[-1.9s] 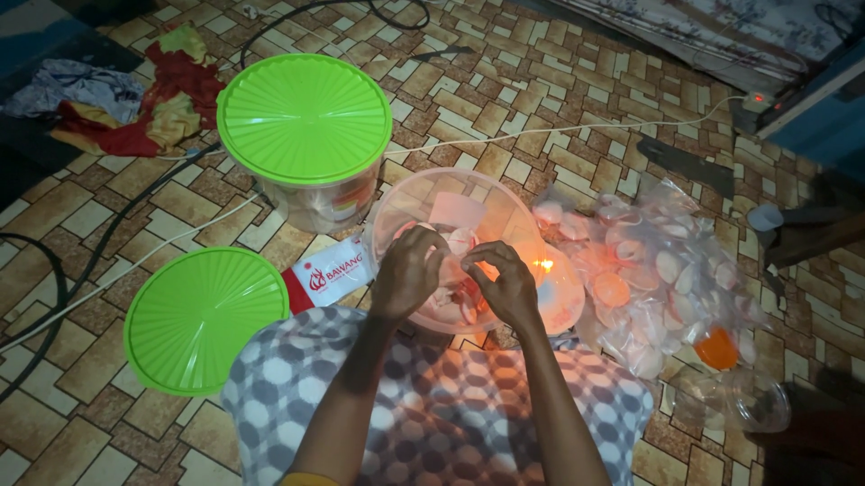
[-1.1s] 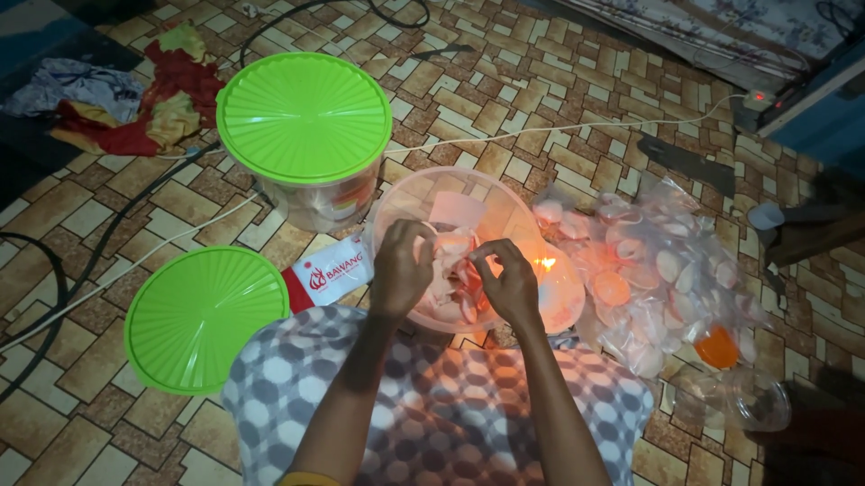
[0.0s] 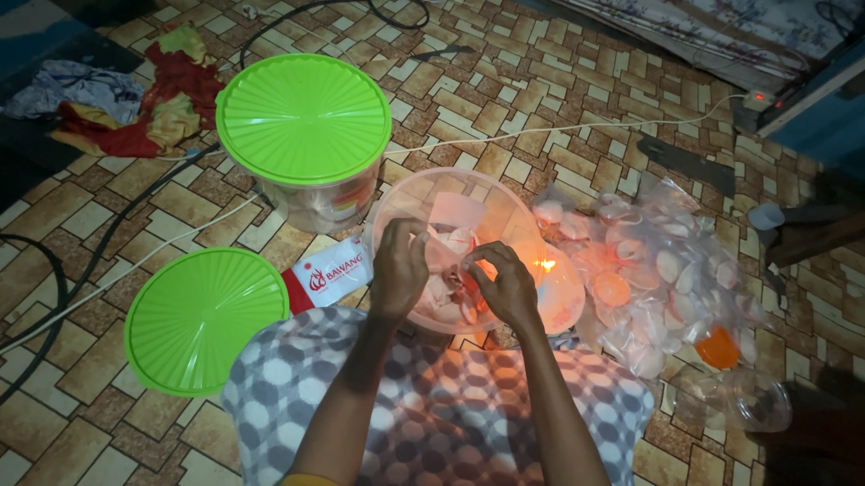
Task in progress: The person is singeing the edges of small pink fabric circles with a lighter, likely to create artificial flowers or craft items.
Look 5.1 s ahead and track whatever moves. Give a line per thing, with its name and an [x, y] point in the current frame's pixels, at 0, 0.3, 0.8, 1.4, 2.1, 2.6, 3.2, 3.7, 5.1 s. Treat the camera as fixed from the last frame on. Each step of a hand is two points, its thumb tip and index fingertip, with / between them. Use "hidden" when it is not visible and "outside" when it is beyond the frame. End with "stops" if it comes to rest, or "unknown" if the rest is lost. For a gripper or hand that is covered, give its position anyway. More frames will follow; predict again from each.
left hand: [422, 232]/[423, 232] [428, 234]/[427, 236] [452, 268]/[452, 263] [450, 271]/[453, 266] [441, 253]/[442, 250] [415, 231]/[417, 227] [449, 258]/[450, 255] [424, 233]/[423, 231] [416, 231]/[417, 227]

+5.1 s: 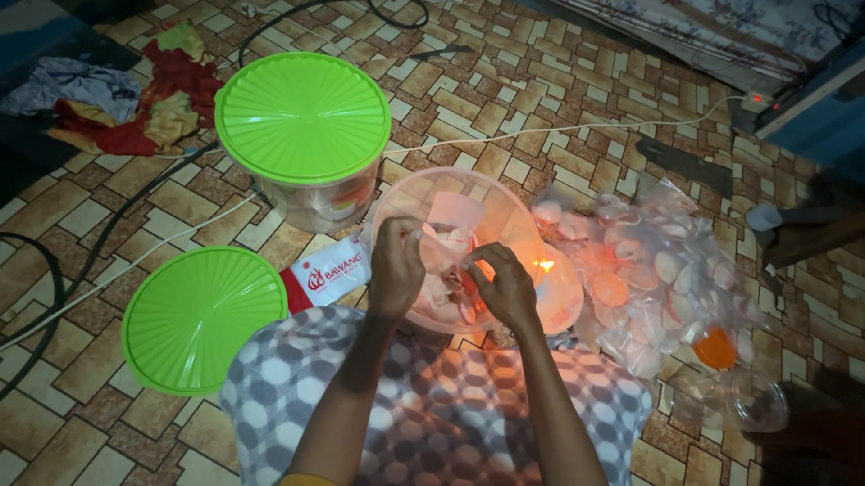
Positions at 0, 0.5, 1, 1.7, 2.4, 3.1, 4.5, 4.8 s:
left hand: [416, 230]/[417, 227] [448, 261]/[449, 258] [447, 260]/[448, 257] [421, 233]/[419, 231] [448, 257]/[447, 256] stops

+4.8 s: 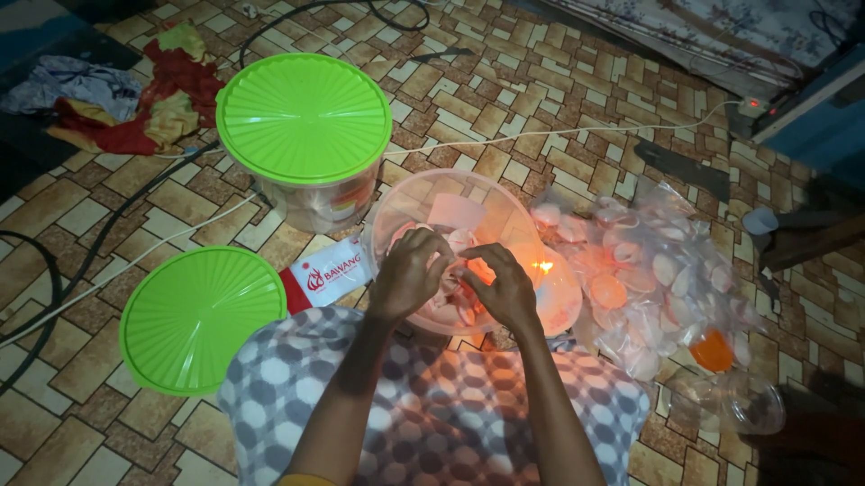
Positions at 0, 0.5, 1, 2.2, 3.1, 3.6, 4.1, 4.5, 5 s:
left hand: [450, 260]/[447, 257] [443, 256]/[444, 255] [427, 235]/[423, 238] [454, 263]/[451, 245] [443, 256]/[442, 255] [445, 252]/[441, 238] [440, 258]/[441, 257] [428, 239]/[428, 239] [444, 258]/[442, 256]

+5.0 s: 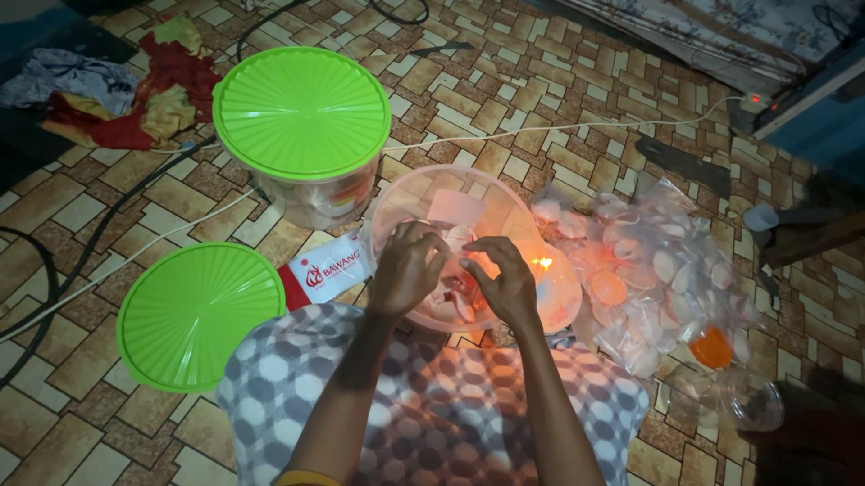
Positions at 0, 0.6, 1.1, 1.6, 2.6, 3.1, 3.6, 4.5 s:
left hand: [444, 254]/[442, 253] [430, 237]/[430, 240] [441, 253]/[438, 249] [446, 253]/[444, 252] [436, 238]/[430, 241] [453, 261]/[450, 261] [430, 234]/[428, 235] [450, 260]/[447, 260]
right hand: [463, 264]/[467, 250] [465, 265]/[468, 262] [466, 262]/[472, 245] [468, 264]/[468, 261] [481, 253]/[483, 245] [462, 268]/[460, 262] [468, 262]/[468, 259] [463, 269]/[459, 262]

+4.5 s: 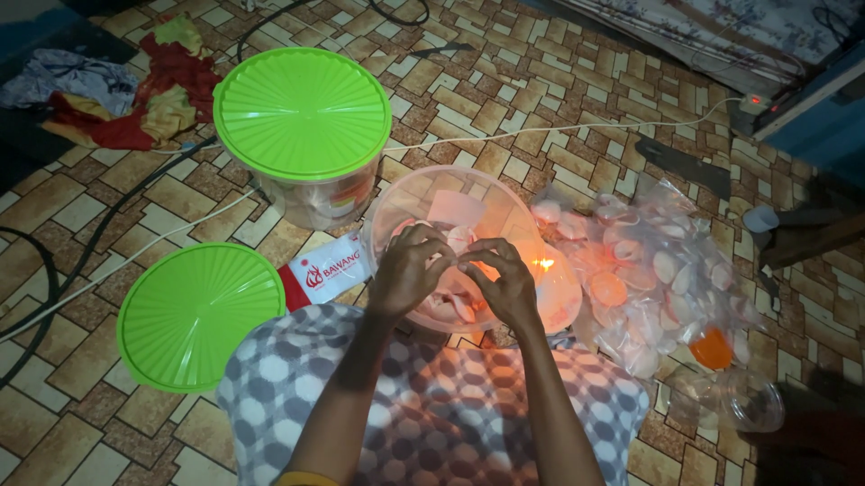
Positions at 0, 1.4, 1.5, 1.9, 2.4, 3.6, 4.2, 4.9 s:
left hand: [451, 261]/[448, 261] [424, 233]/[423, 238] [436, 247]/[434, 249] [449, 260]/[446, 261] [433, 238]/[428, 238] [443, 253]/[442, 251] [422, 232]/[417, 233] [453, 265]/[448, 266]
right hand: [464, 270]/[460, 262] [476, 258]/[475, 252] [466, 262]/[472, 247] [462, 271]/[460, 264] [466, 268]/[464, 265] [466, 272]/[464, 265] [470, 264]/[471, 262] [459, 274]/[458, 267]

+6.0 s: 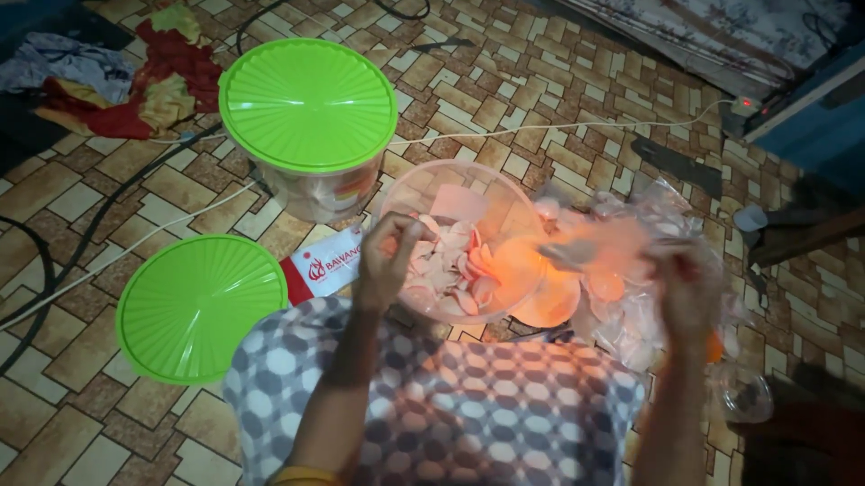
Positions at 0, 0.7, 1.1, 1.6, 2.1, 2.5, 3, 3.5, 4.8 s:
small clear plastic bag filled with pink rounds: [601, 254] [661, 293] [705, 338] stops
empty clear plastic bag: hidden hidden hidden hidden hidden hidden [350, 254] [344, 256] [473, 230]
left hand: [417, 230]/[423, 235] [325, 230]/[322, 237] [341, 249]/[341, 253] [345, 257]/[345, 261] [349, 256]/[343, 257] [341, 247]/[341, 254] [341, 247]/[344, 256] [327, 242]/[326, 240] [445, 230]/[438, 222]
right hand: [650, 251]/[652, 252] [622, 255]/[629, 243] [477, 266]/[474, 255] [469, 267]/[472, 261] [472, 268]/[471, 262] [473, 269]/[471, 261] [473, 268]/[472, 262] [472, 268]/[473, 263] [518, 239]/[526, 208]

